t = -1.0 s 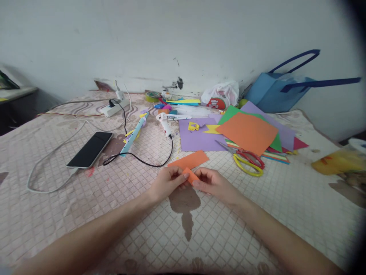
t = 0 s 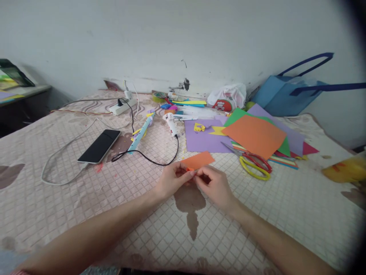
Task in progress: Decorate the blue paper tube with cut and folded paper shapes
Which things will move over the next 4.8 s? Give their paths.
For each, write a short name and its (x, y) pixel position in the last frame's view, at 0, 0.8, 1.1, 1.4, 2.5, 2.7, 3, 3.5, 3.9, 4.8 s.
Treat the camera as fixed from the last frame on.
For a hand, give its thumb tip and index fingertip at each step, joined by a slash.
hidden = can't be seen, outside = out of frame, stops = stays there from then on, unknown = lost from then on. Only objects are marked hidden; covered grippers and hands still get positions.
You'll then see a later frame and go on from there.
left hand: (196, 173)/(191, 173) (189, 175)/(191, 174) (185, 179)/(193, 172) (187, 177)/(190, 173) (194, 173)/(189, 174) (195, 174)/(189, 173) (194, 173)/(188, 170) (195, 174)/(189, 165) (195, 175)/(190, 167) (197, 175)/(192, 180)
right hand: (195, 175)/(199, 181) (203, 171)/(201, 171) (206, 170)/(199, 169) (204, 174)/(199, 169) (200, 171)/(204, 171) (200, 172)/(204, 164) (199, 173)/(202, 164) (196, 174)/(198, 177) stops

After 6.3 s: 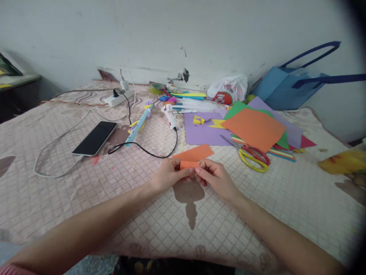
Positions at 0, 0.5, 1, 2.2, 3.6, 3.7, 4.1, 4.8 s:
small orange paper square: (190, 164) (195, 167) (195, 170) (193, 174) (194, 164) stops
left hand: (197, 170)/(193, 175) (193, 164)/(188, 174) (194, 167)/(185, 174) (197, 171)/(189, 177) (188, 163)/(189, 159) (188, 166)/(191, 160) (190, 165)/(186, 165) (190, 160)/(189, 163)
right hand: (196, 168)/(202, 176) (199, 164)/(202, 173) (197, 166)/(201, 174) (196, 169)/(200, 177) (200, 167)/(206, 173) (200, 167)/(205, 173) (204, 161)/(200, 161) (203, 165)/(201, 163)

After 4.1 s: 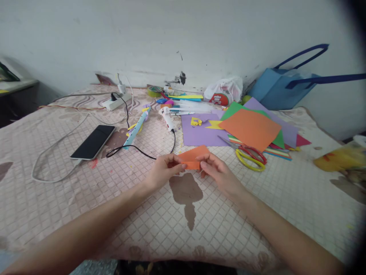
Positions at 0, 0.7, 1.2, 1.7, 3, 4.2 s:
right hand: (201, 162)/(198, 162) (201, 166)/(198, 164) (198, 168)/(196, 164) (199, 167)/(194, 167) (197, 171)/(194, 160) (199, 167)/(199, 167)

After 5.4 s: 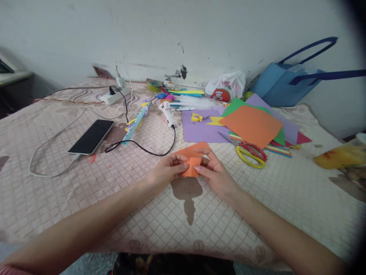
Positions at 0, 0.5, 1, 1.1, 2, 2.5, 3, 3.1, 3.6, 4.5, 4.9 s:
right hand: (196, 168)/(196, 153) (196, 167)/(196, 158) (197, 168)/(196, 161) (196, 168)/(196, 160) (198, 166)/(198, 164) (199, 164)/(199, 154) (197, 166)/(196, 156) (197, 166)/(197, 156) (197, 169)/(196, 164) stops

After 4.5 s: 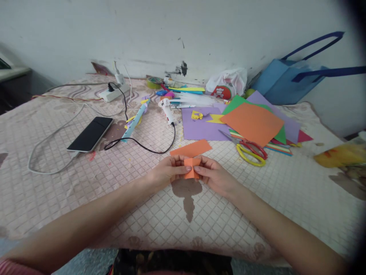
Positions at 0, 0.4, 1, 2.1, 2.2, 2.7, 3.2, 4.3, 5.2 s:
left hand: (193, 168)/(192, 163) (191, 166)/(192, 163) (191, 166)/(187, 162) (192, 164)/(188, 157) (191, 163)/(188, 155) (190, 162)/(189, 158) (189, 161)/(188, 158) stops
right hand: (194, 168)/(193, 164) (195, 166)/(195, 165) (198, 163)/(198, 162) (198, 163)/(199, 153) (198, 163)/(200, 153) (193, 170)/(195, 161) (195, 167)/(196, 161) (194, 167)/(195, 160) (196, 166)/(193, 167)

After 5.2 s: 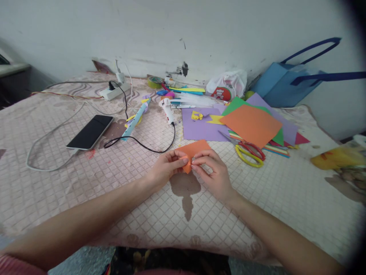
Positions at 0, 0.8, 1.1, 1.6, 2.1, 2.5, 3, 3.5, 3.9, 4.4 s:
left hand: (189, 159)/(187, 160) (190, 163)/(189, 158) (190, 164)/(189, 158) (190, 167)/(191, 155) (190, 169)/(191, 156) (191, 170)/(192, 157) (190, 171)/(194, 157) (193, 169)/(192, 161) (192, 167)/(193, 168) (192, 166)/(191, 166)

